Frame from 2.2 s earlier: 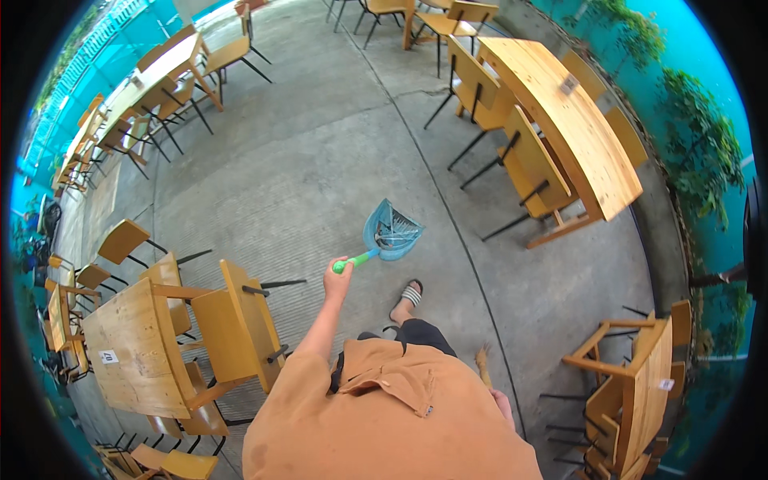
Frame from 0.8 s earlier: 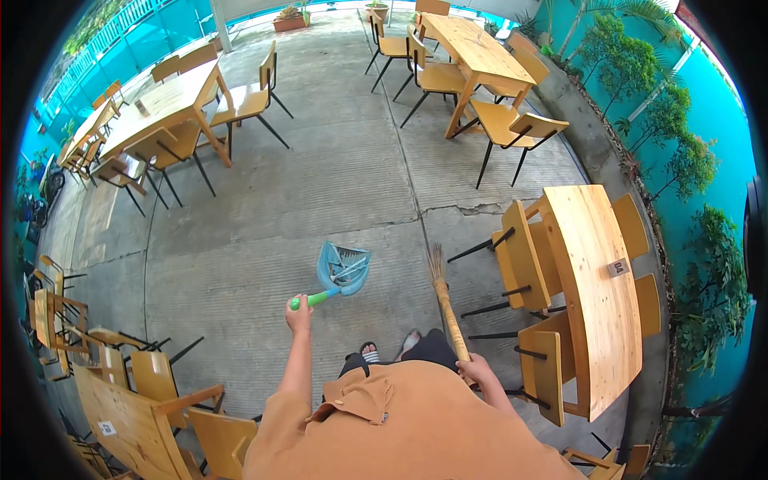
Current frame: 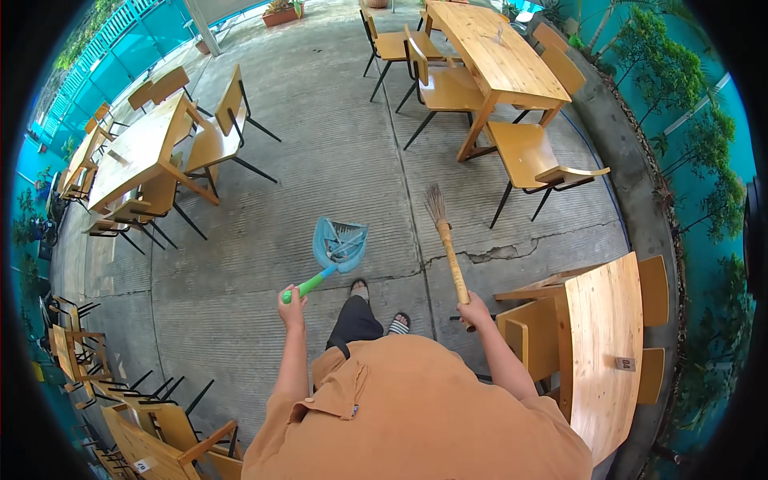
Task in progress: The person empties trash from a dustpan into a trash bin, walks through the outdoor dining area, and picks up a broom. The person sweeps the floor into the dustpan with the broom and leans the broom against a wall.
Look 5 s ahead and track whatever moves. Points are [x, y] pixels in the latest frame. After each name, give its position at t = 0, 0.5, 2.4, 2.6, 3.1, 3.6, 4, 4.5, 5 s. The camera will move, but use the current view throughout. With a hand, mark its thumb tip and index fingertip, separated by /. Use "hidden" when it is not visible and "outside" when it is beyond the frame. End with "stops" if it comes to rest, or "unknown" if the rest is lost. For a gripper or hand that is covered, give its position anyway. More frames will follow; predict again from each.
blue dustpan with green handle: [338, 248] [353, 174] [355, 149] [346, 152] [345, 154] [332, 169] [309, 223] [298, 321] [313, 397]
stick broom with bamboo handle: [450, 252] [462, 172] [400, 121] [394, 135] [385, 144] [402, 137] [393, 149] [349, 185] [301, 229]
left hand: [296, 284]/[294, 282] [325, 201]/[321, 202] [344, 162]/[338, 167] [337, 161]/[332, 167] [336, 170]/[330, 175] [329, 213]/[324, 215] [339, 270]/[333, 274] [348, 342]/[346, 346] [366, 399]/[367, 402]
right hand: [460, 303]/[466, 292] [485, 220]/[490, 204] [432, 138]/[428, 131] [444, 143]/[436, 137] [433, 158]/[426, 146] [428, 147]/[430, 149] [399, 153]/[402, 152] [357, 165]/[359, 162] [297, 229]/[299, 226]

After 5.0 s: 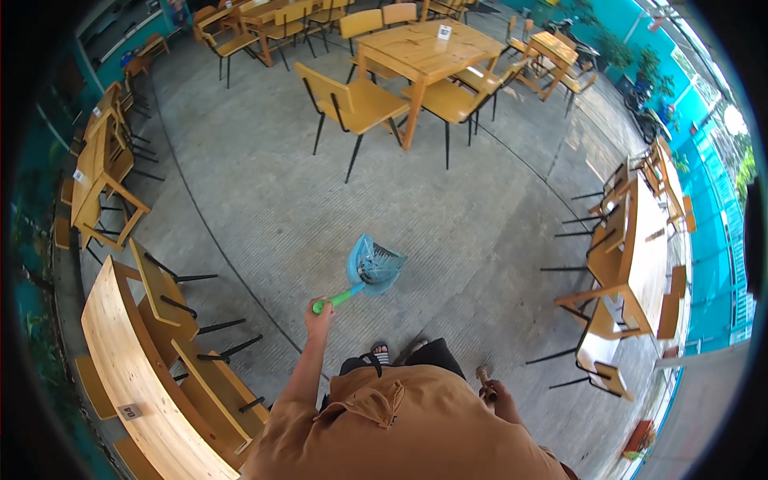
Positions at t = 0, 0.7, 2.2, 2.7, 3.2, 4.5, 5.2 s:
blue dustpan with green handle: [373, 266] [303, 208] [192, 141] [172, 124] [168, 103] [154, 80] [158, 62]
stick broom with bamboo handle: [485, 382] [469, 268] [294, 128] [255, 101] [249, 78] [210, 58] [199, 56]
left hand: [330, 300]/[326, 295] [266, 252]/[265, 253] [174, 174]/[174, 177] [162, 144]/[162, 148] [158, 118]/[158, 121] [147, 88]/[147, 90] [147, 72]/[146, 75]
right hand: [488, 379]/[489, 382] [471, 260]/[465, 259] [292, 125]/[291, 126] [254, 91]/[251, 95] [247, 78]/[246, 80] [211, 56]/[209, 58] [199, 55]/[199, 56]

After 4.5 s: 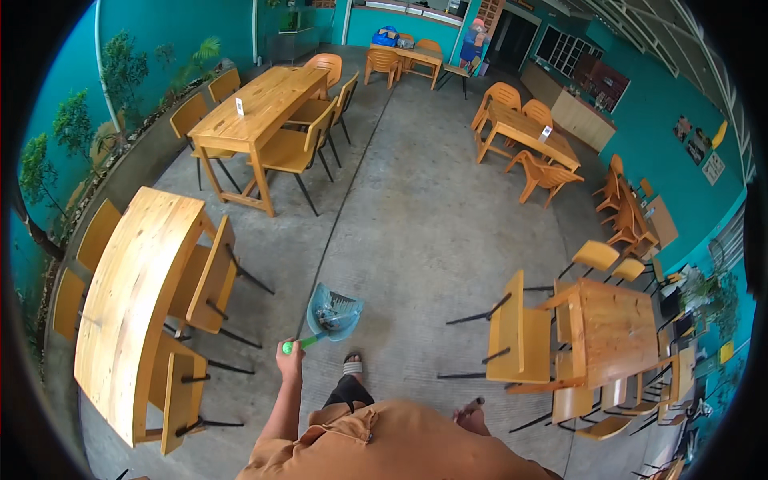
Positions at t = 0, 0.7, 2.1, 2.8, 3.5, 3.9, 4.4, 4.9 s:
blue dustpan with green handle: [332, 316] [392, 194] [428, 107] [414, 88] [398, 69] [383, 63] [367, 52] [353, 51]
stick broom with bamboo handle: [469, 408] [466, 313] [481, 159] [464, 104] [438, 87] [414, 77] [391, 57] [374, 49]
left hand: [296, 340]/[293, 337] [347, 204]/[344, 205] [403, 104]/[401, 106] [402, 89]/[400, 92] [388, 72]/[387, 75] [375, 66]/[374, 67] [364, 54]/[362, 55] [348, 54]/[346, 55]
right hand: [475, 397]/[467, 403] [468, 307]/[465, 311] [488, 156]/[483, 156] [468, 104]/[466, 107] [442, 89]/[443, 89] [421, 79]/[422, 81] [399, 60]/[400, 61] [385, 51]/[385, 52]

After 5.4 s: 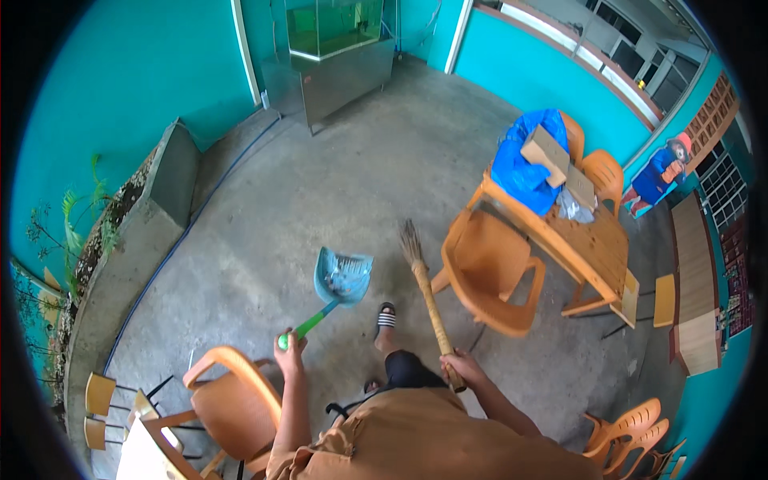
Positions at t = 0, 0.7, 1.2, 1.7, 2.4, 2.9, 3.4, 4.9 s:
blue dustpan with green handle: [342, 278] [310, 212] [333, 179] [331, 168] [319, 190] [316, 198] [316, 191] [322, 171]
stick broom with bamboo handle: [430, 300] [410, 163] [416, 137] [426, 126] [415, 132] [422, 128] [424, 133] [425, 115]
left hand: [291, 330]/[290, 327] [284, 198]/[281, 201] [317, 149]/[313, 154] [324, 133]/[321, 139] [314, 149]/[309, 158] [306, 162]/[299, 172] [299, 158]/[296, 164] [308, 133]/[303, 138]
right hand: [441, 356]/[443, 356] [422, 206]/[423, 209] [442, 160]/[444, 168] [449, 140]/[453, 145] [440, 143]/[446, 148] [436, 136]/[442, 140] [438, 143]/[443, 147] [442, 121]/[446, 125]

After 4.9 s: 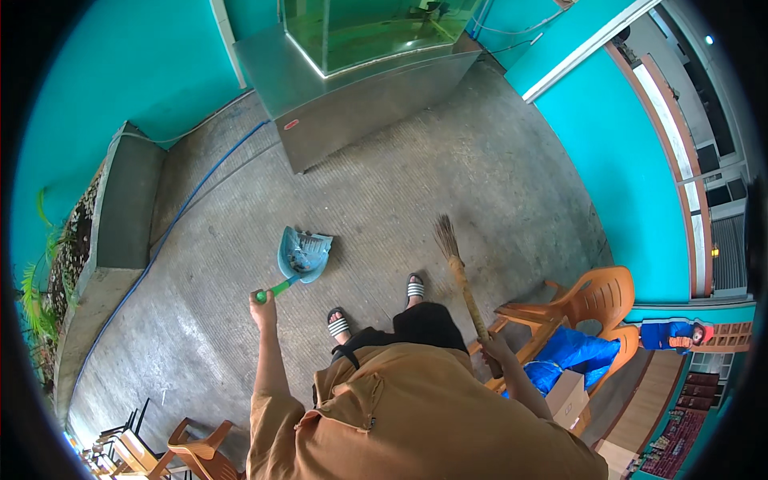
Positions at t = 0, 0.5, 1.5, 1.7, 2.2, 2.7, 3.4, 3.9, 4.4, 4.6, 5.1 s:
blue dustpan with green handle: [302, 257] [310, 252] [312, 246] [312, 246] [312, 246] [312, 246] [312, 246] [304, 251] [305, 254] [300, 257] [280, 290]
stick broom with bamboo handle: [466, 292] [492, 238] [481, 175] [460, 159] [431, 162] [431, 173] [403, 206] [370, 213] [369, 211] [365, 205] [332, 189]
left hand: [270, 288]/[262, 288] [273, 280]/[257, 283] [441, 280]/[435, 286] [456, 297]/[440, 300] [447, 288]/[423, 289] [440, 285]/[418, 288] [283, 267]/[259, 287] [276, 270]/[273, 278] [281, 278]/[277, 287] [284, 298]/[281, 307] [277, 343]/[281, 354]
right hand: [478, 338]/[481, 334] [506, 280]/[508, 275] [505, 220]/[507, 211] [484, 194]/[488, 186] [445, 189]/[447, 179] [453, 205]/[456, 197] [450, 224]/[447, 213] [417, 219]/[409, 205] [420, 211]/[414, 200] [421, 199]/[413, 189] [373, 177]/[370, 175]

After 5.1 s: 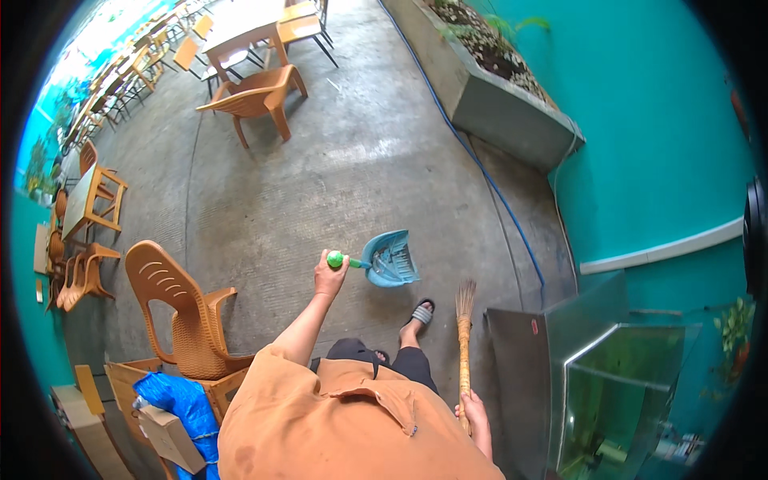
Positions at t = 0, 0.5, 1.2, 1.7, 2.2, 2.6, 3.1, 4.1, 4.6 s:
blue dustpan with green handle: [386, 259] [354, 227] [341, 190] [324, 156] [320, 134] [315, 121] [312, 109] [314, 109] [321, 123]
stick broom with bamboo handle: [464, 350] [486, 268] [467, 178] [435, 106] [411, 67] [380, 51] [347, 44] [350, 39] [357, 43]
left hand: [347, 256]/[336, 254] [321, 218]/[311, 225] [309, 156]/[302, 166] [301, 118]/[294, 125] [302, 87]/[296, 91] [301, 74]/[296, 79] [298, 60]/[293, 64] [294, 67]/[290, 72] [309, 74]/[304, 79]
right hand: [462, 390]/[465, 386] [492, 301]/[490, 303] [480, 198]/[481, 202] [449, 121]/[451, 124] [430, 75]/[433, 76] [399, 52]/[403, 52] [363, 44]/[364, 43] [369, 33]/[371, 35] [370, 43]/[369, 44]

